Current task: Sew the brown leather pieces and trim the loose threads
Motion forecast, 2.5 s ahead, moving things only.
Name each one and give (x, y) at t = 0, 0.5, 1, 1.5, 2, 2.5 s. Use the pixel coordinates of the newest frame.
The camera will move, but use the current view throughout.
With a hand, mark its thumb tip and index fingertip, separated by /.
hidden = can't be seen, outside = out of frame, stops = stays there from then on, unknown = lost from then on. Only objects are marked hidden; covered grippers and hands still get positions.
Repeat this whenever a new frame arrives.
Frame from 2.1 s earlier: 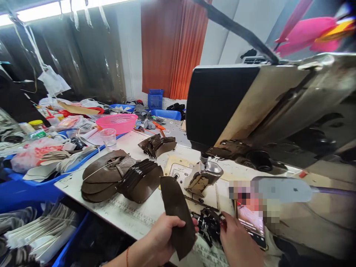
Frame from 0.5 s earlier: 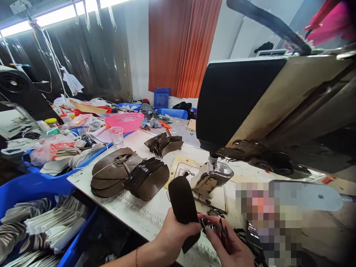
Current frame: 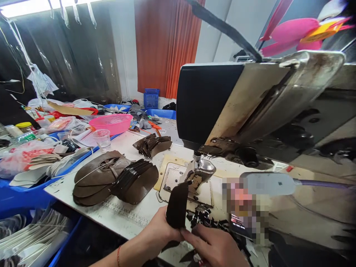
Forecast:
red-handled thread snips: (196, 259) (202, 259) (209, 258) (217, 221) (211, 215) (210, 214)
metal ring with black loop: (190, 226) (190, 232) (190, 239) (201, 221) (194, 221) (194, 219)
left hand: (190, 240)/(189, 226) (189, 250)/(189, 231) (184, 239)/(185, 224) (191, 222)/(186, 204) (193, 221)/(188, 205) (192, 221)/(188, 208)
right hand: (197, 241)/(180, 233) (197, 247)/(190, 252) (203, 245)/(191, 242) (203, 220)/(203, 221) (195, 217)/(199, 223) (195, 216)/(199, 220)

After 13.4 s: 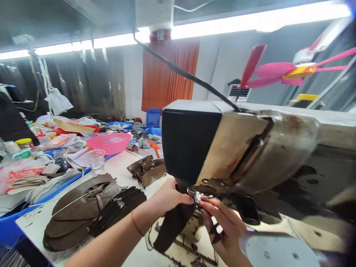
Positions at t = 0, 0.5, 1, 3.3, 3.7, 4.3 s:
brown leather piece: (175, 219) (173, 216) (172, 216) outside outside outside
red-handled thread snips: (216, 234) (214, 232) hidden hidden hidden outside
left hand: (194, 201)/(196, 190) (194, 201)/(194, 193) (199, 197)/(199, 189) outside outside outside

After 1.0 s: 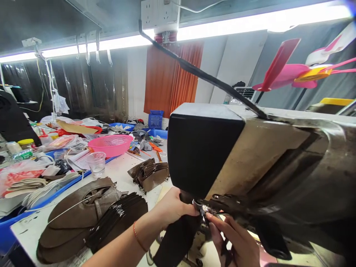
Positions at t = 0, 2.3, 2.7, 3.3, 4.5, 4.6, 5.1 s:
brown leather piece: (178, 236) outside outside outside outside outside outside
left hand: (208, 213)/(207, 203) outside outside outside outside outside outside

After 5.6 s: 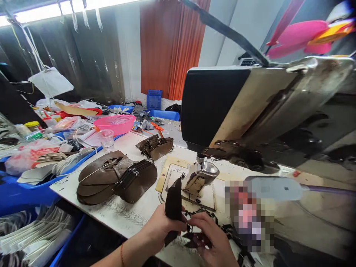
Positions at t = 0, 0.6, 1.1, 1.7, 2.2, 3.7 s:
red-handled thread snips: (197, 240) (196, 256) (201, 250) (225, 225) (222, 226) (219, 223)
metal ring with black loop: (187, 220) (190, 235) (188, 231) (204, 221) (202, 221) (199, 219)
left hand: (188, 230)/(184, 212) (186, 234)/(187, 217) (187, 230)/(186, 213) (193, 221)/(189, 206) (195, 223)/(188, 206) (196, 218)/(191, 205)
right hand: (198, 236)/(185, 224) (202, 245)/(191, 245) (201, 239)/(189, 235) (208, 218)/(208, 225) (205, 219)/(206, 225) (202, 216)/(205, 225)

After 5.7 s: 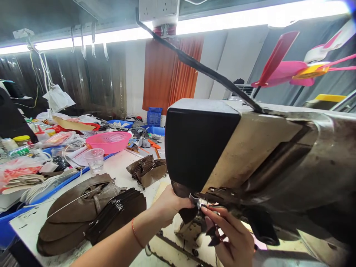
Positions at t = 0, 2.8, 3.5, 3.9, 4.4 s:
red-handled thread snips: (215, 235) outside outside outside outside
left hand: (202, 204)/(201, 191) outside outside outside outside
right hand: (208, 217)/(204, 210) outside outside outside outside

